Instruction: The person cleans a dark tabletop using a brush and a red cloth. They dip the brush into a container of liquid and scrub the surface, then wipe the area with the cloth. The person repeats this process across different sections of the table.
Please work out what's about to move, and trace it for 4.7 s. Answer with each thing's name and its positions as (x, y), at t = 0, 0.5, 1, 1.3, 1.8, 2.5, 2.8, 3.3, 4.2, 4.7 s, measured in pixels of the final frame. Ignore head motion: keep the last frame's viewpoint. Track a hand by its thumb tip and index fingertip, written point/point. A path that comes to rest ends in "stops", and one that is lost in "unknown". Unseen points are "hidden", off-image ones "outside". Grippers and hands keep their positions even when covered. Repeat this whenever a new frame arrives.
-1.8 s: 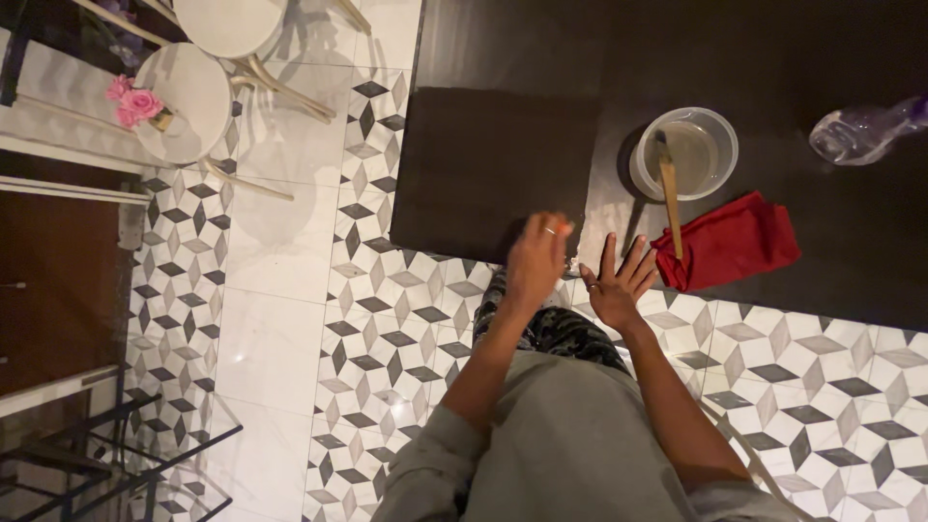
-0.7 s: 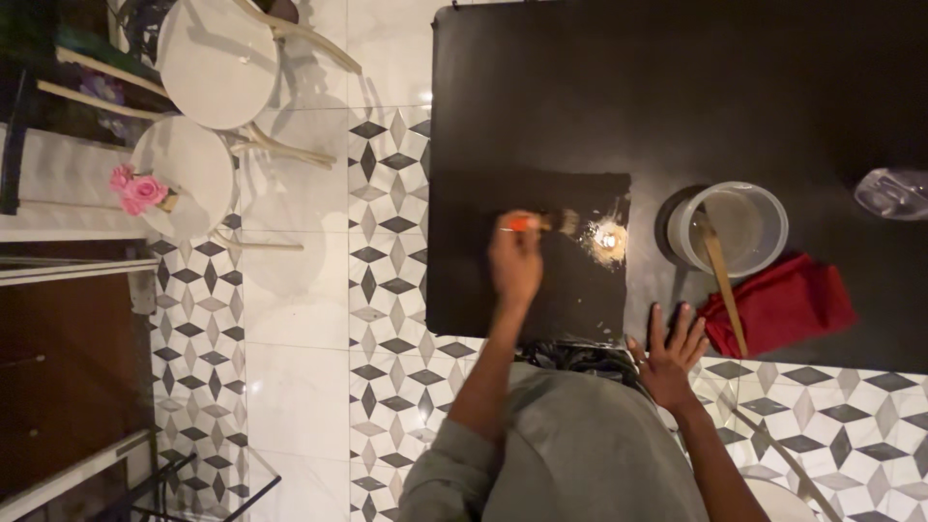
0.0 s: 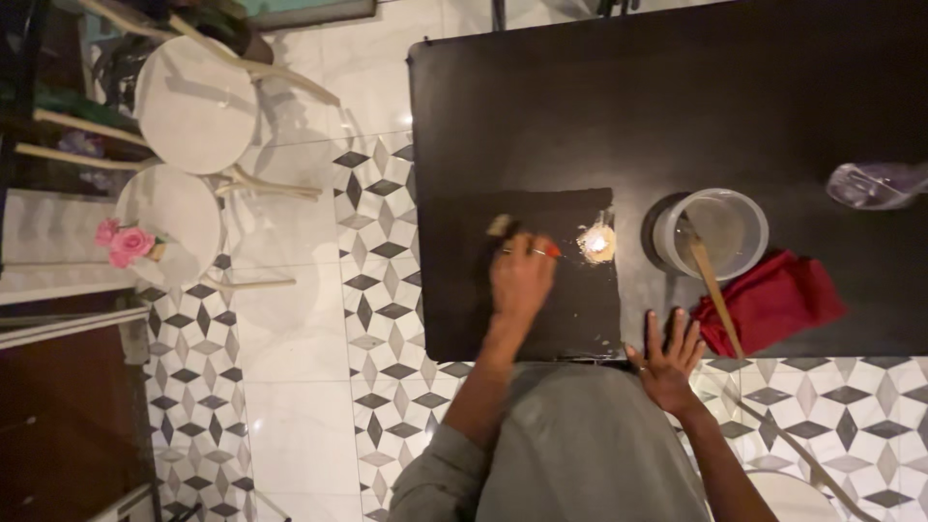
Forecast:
short orange-handled brush: (522, 239) (549, 232) (610, 256) (624, 240) (716, 251) (727, 267) stops
red cloth: (770, 303) (770, 303) (770, 303) (770, 303) (760, 302) (845, 328) (874, 348) (721, 340) (494, 314) (446, 207)
left hand: (550, 254)/(542, 241) (549, 231)/(546, 230) (634, 286)/(633, 265) (648, 260)/(642, 239) (757, 265)/(732, 250) (734, 288)/(714, 273) (818, 354)/(795, 296) (688, 357)/(661, 313) (468, 318)/(471, 303) (431, 223)/(427, 206)
right hand: (629, 350)/(652, 314) (637, 370)/(645, 320) (738, 329)/(710, 312) (767, 309)/(746, 297) (771, 302)/(802, 239) (857, 337)/(825, 305) (895, 329)/(845, 298) (754, 356)/(710, 290) (504, 308)/(509, 305) (482, 218)/(467, 206)

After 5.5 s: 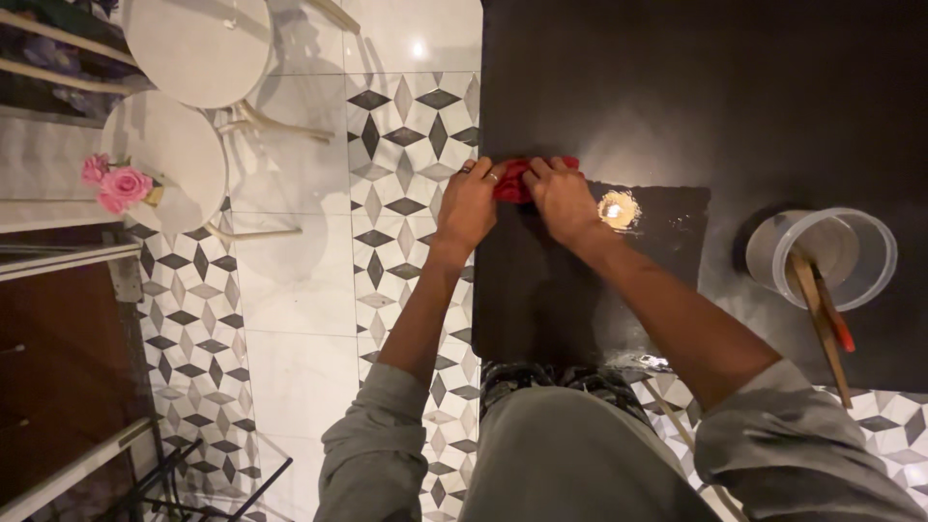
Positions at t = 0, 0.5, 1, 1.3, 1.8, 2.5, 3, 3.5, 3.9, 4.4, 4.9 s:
red cloth: (519, 180) (511, 274) (522, 361) (531, 364) (532, 272) (633, 183) (663, 258) (630, 340) (565, 350) (557, 266) (604, 237)
left hand: (486, 195)/(507, 166) (486, 292)/(502, 264) (506, 377)/(517, 357) (521, 381)/(516, 361) (553, 310)/(529, 308) (634, 210)/(620, 194) (643, 281)/(665, 235) (634, 342)/(655, 339) (553, 365)/(567, 340) (582, 306)/(556, 303) (596, 261)/(589, 221)
right hand: (542, 194)/(534, 183) (532, 284)/(522, 271) (553, 370)/(531, 355) (557, 368)/(536, 357) (532, 306)/(521, 305) (633, 191)/(620, 183) (677, 273)/(664, 242) (640, 366)/(639, 340) (581, 357)/(567, 336) (542, 314)/(542, 305) (608, 242)/(597, 229)

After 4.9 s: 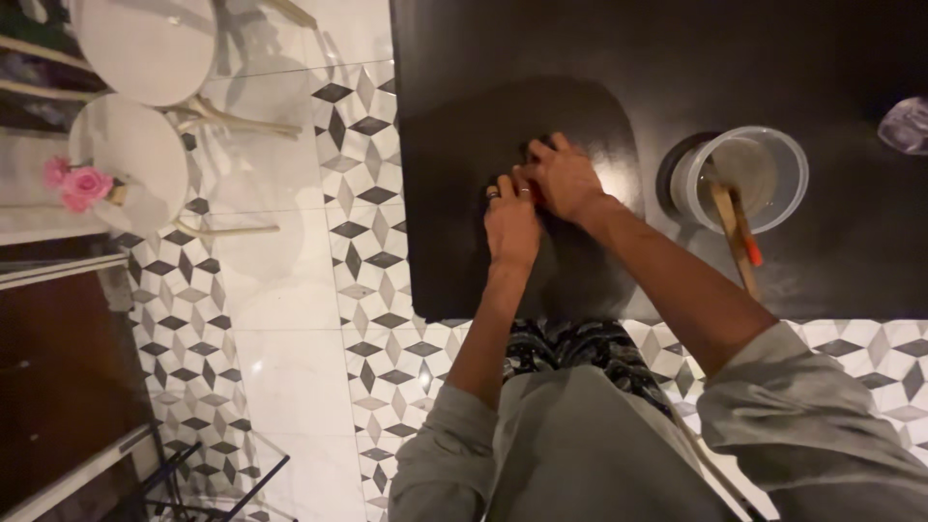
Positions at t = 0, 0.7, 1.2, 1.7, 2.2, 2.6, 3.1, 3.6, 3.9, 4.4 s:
red cloth: (529, 186) (530, 322) (477, 298) (459, 254) (445, 116) (453, 223) (514, 311) (510, 204) (512, 105) (544, 172)
left hand: (525, 211)/(514, 171) (513, 330)/(525, 310) (460, 310)/(460, 276) (454, 267)/(455, 230) (441, 128)/(436, 85) (452, 236)/(446, 202) (507, 322)/(507, 289) (509, 221)/(503, 180) (515, 124)/(507, 79) (538, 192)/(534, 148)
right hand: (532, 190)/(522, 179) (549, 327)/(535, 308) (499, 309)/(492, 276) (474, 278)/(473, 245) (456, 131)/(454, 91) (461, 238)/(464, 206) (517, 329)/(522, 296) (517, 220)/(521, 184) (523, 124)/(527, 82) (545, 188)/(555, 156)

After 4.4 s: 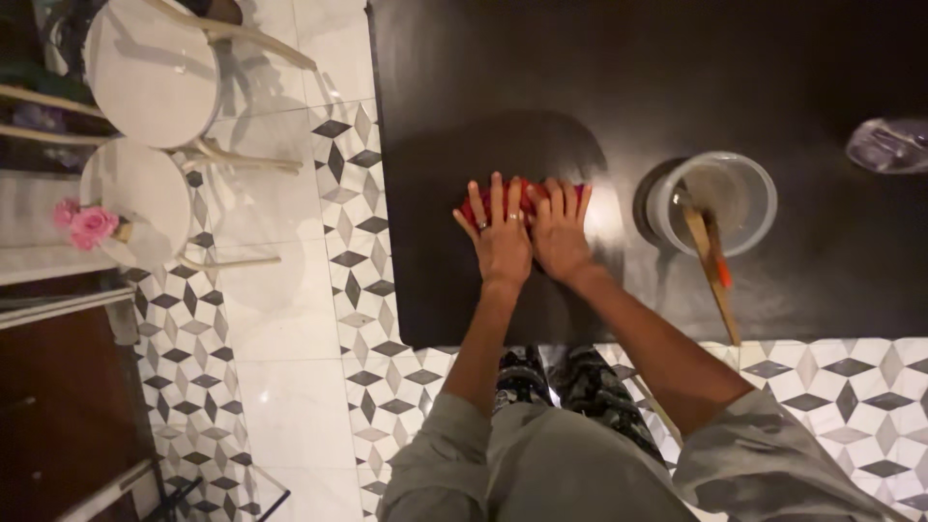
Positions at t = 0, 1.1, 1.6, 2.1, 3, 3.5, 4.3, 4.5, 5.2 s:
short orange-handled brush: (716, 252) (716, 252) (716, 252) (716, 252) (723, 256) (714, 252) (703, 258) (656, 268) (582, 286)
long wooden brush: (709, 265) (709, 265) (709, 265) (709, 265) (705, 259) (697, 257) (675, 266) (629, 278) (557, 295)
red cloth: (526, 203) (568, 231) (572, 159) (574, 214) (589, 294) (669, 295) (611, 249) (543, 261) (472, 286)
clear round plastic container: (715, 204) (715, 204) (715, 204) (715, 204) (710, 208) (704, 208) (710, 226) (664, 244) (585, 259)
left hand: (521, 222)/(515, 180) (565, 246)/(555, 209) (566, 178)/(559, 136) (561, 234)/(560, 196) (564, 315)/(548, 286) (642, 321)/(614, 286) (590, 286)/(579, 245) (530, 297)/(520, 252) (455, 314)/(450, 279)
right hand: (528, 218)/(536, 187) (565, 247)/(572, 209) (568, 179)/(572, 141) (563, 235)/(578, 197) (749, 224)/(725, 237) (730, 229)/(723, 232) (730, 269)/(717, 270) (686, 282)/(674, 283) (613, 291)/(599, 288)

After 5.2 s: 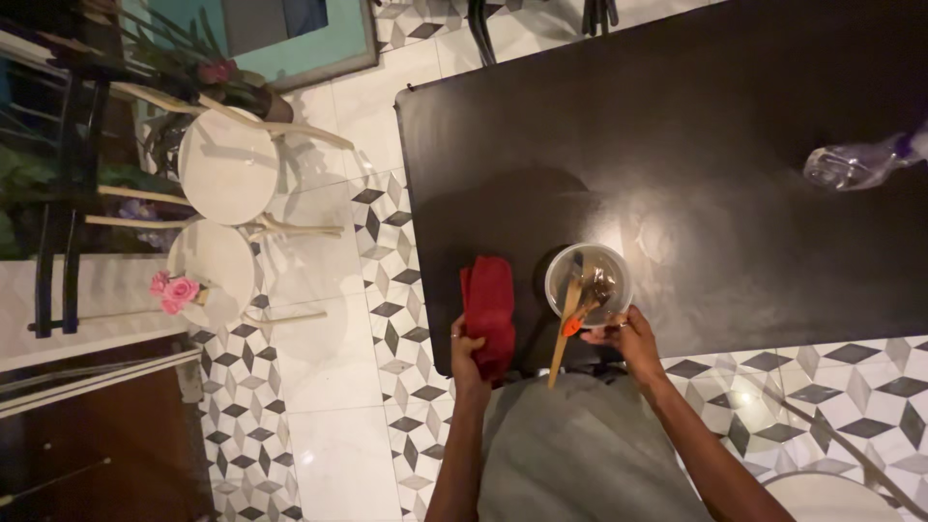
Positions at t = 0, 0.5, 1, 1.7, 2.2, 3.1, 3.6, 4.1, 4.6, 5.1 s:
short orange-handled brush: (586, 309) (555, 319) (504, 329) (451, 351) (456, 294) (478, 192) (532, 198) (553, 199) stops
long wooden brush: (566, 319) (540, 328) (494, 329) (419, 336) (421, 272) (446, 162) (489, 162) (512, 181) (504, 195) (497, 199)
red cloth: (489, 315) (492, 255) (486, 299) stops
clear round plastic container: (587, 286) (568, 297) (524, 317) (469, 347) (472, 294) (489, 193) (541, 197) (560, 215) stops
left hand: (478, 342)/(473, 313) (474, 288)/(472, 260) (423, 323)/(445, 281) (384, 356)/(403, 335) (383, 270)/(404, 264) (406, 137)/(429, 137) (459, 142)/(480, 140) (488, 162)/(508, 160) (488, 178)/(505, 177) (474, 182)/(491, 183)
right hand: (619, 313)/(606, 312) (589, 332)/(578, 329) (523, 357)/(520, 352) (476, 382)/(469, 380) (472, 330)/(465, 325) (476, 236)/(473, 228) (527, 233)/(521, 228) (535, 243)/(530, 242) (478, 244)/(509, 247) (529, 244)/(545, 266)

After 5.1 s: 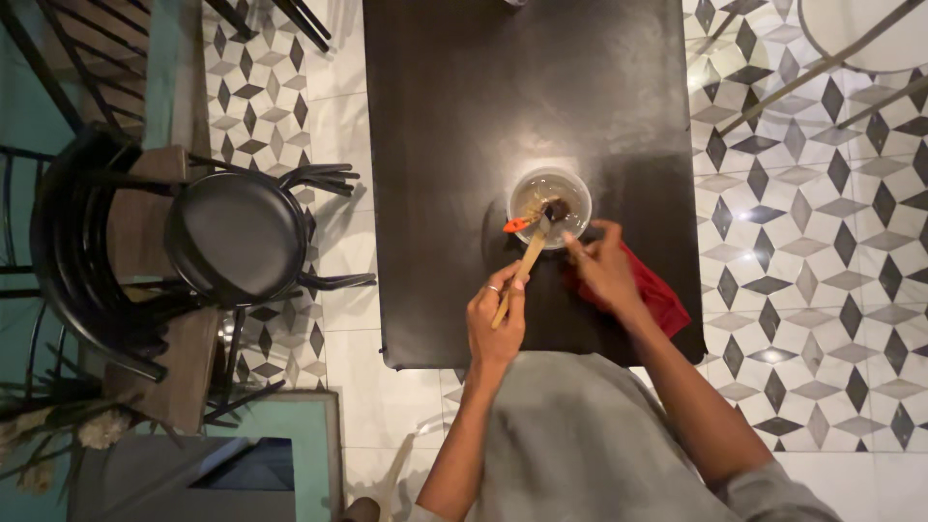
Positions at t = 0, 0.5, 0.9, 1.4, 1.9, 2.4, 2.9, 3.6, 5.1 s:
short orange-handled brush: (534, 219) (557, 235) stops
long wooden brush: (523, 267) (525, 275) (533, 271) (525, 277) (478, 275) (488, 239) (372, 251) (361, 255) (511, 337)
left hand: (517, 280)/(518, 264) (521, 285)/(519, 270) (532, 285)/(530, 267) (520, 298)/(516, 278) (470, 300)/(470, 281) (484, 256)/(483, 239) (368, 272)/(365, 258) (361, 271)/(358, 255) (513, 363)/(509, 340)
right hand: (573, 240)/(597, 227) (597, 218)/(599, 194) (602, 254)/(604, 261) (584, 278)/(588, 272) (582, 284)/(588, 275) (571, 295)/(583, 276) (570, 296)/(583, 277) (559, 315)/(575, 281) (595, 321)/(599, 295)

